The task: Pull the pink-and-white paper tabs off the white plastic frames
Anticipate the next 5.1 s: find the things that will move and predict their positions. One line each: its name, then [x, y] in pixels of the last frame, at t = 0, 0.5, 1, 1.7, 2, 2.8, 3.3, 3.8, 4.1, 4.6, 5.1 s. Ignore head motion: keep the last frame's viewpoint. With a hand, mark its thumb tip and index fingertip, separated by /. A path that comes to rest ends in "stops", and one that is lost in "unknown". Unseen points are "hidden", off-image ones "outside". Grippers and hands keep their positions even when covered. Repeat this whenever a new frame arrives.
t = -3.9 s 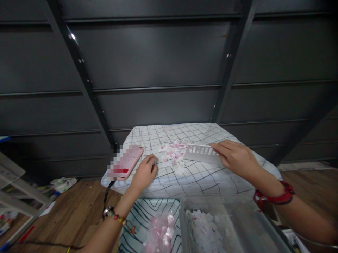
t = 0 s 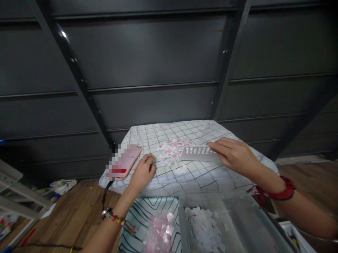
white slotted plastic card: [201, 153] [203, 149] [200, 157] [198, 159] [199, 158] [205, 164] [197, 153] [194, 155] [197, 152] stops
small clump of white paper tabs: [181, 170] [181, 170] [181, 170] [181, 170] [181, 170] [192, 180] hidden hidden hidden hidden hidden
right hand: [217, 150]/[206, 147] [221, 146]/[212, 142] [218, 153]/[208, 151] [217, 154]/[206, 152] [218, 154]/[208, 153] [220, 154]/[211, 156] [213, 148]/[204, 147] stops

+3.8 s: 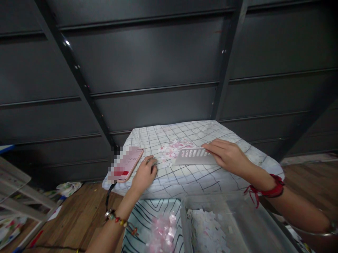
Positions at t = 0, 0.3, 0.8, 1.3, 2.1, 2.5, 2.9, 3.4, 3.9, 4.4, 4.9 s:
white slotted plastic card: [194, 156] [198, 154] [195, 154] [197, 154] [191, 163] [189, 171] [189, 171] [193, 164] [191, 160] [191, 166] [193, 165]
left hand: [155, 165]/[158, 162] [155, 166]/[158, 161] [157, 166]/[158, 159] [158, 166]/[159, 161] [157, 166]/[159, 162] [156, 166]/[159, 162] [156, 167]/[159, 162] [166, 213]/[169, 210] [166, 224]/[170, 224] [168, 224]/[170, 224] [173, 215]/[177, 219]
right hand: [212, 151]/[201, 148] [213, 149]/[203, 148] [211, 149]/[202, 147] [214, 150]/[203, 148] [210, 157]/[200, 156] [210, 166]/[201, 166] [210, 167]/[200, 167] [213, 160]/[204, 158] [207, 165]/[200, 162] [201, 180]/[197, 172] [182, 212]/[182, 214]

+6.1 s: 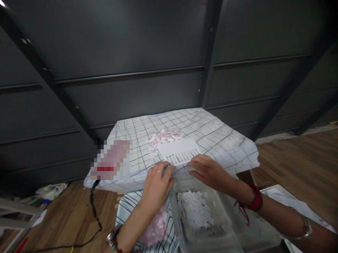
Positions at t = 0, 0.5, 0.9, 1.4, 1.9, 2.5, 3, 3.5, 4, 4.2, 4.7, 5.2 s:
white slotted plastic card: [179, 152] [178, 151] [178, 150] [178, 135] [186, 143] [178, 145] [175, 144] [175, 144] [187, 147] [187, 150] [193, 145] [192, 150]
left hand: [170, 176]/[174, 168] [172, 168]/[172, 166] [172, 165]/[175, 164] [160, 142]/[164, 136] [145, 153]/[144, 145] [143, 157]/[142, 149] [142, 157]/[142, 150] [142, 158]/[143, 151] stops
right hand: [191, 171]/[187, 168] [185, 164]/[183, 164] [187, 160]/[184, 162] [204, 136]/[191, 135] [207, 141]/[193, 140] [200, 141]/[184, 139] [197, 141]/[183, 140] [196, 141]/[182, 140] [207, 145]/[194, 142] [209, 148]/[196, 144] [214, 144]/[201, 140] [214, 147]/[201, 144]

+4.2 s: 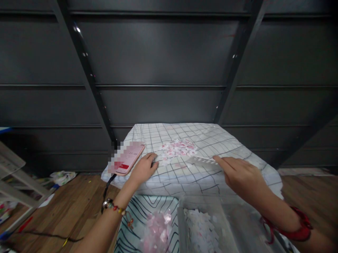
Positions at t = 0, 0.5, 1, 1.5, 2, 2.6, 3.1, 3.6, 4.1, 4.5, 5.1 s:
white slotted plastic card: [205, 163] [211, 159] [210, 164] [214, 158] [215, 155] [204, 163] [191, 159] [175, 179] [190, 154] [192, 146] [182, 154]
right hand: [229, 166]/[215, 159] [235, 163]/[221, 156] [235, 166]/[221, 160] [235, 160]/[223, 154] [239, 160]/[226, 152] [225, 164]/[213, 159] [211, 161]/[200, 155] [198, 179]/[183, 174] [207, 152]/[197, 147] [206, 144]/[200, 140] [199, 152]/[186, 146]

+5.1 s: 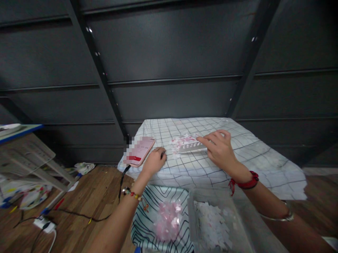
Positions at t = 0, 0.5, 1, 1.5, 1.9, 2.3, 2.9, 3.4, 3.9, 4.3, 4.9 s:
white slotted plastic card: [193, 147] [193, 150] [199, 150] [199, 150] [196, 150] [195, 151] [200, 147] [202, 152] stops
right hand: [210, 145]/[197, 140] [211, 147]/[197, 143] [217, 146]/[205, 141] [219, 148]/[207, 143] [211, 146]/[200, 141] [213, 148]/[202, 143] [217, 145]/[206, 141] [220, 150]/[208, 144] stops

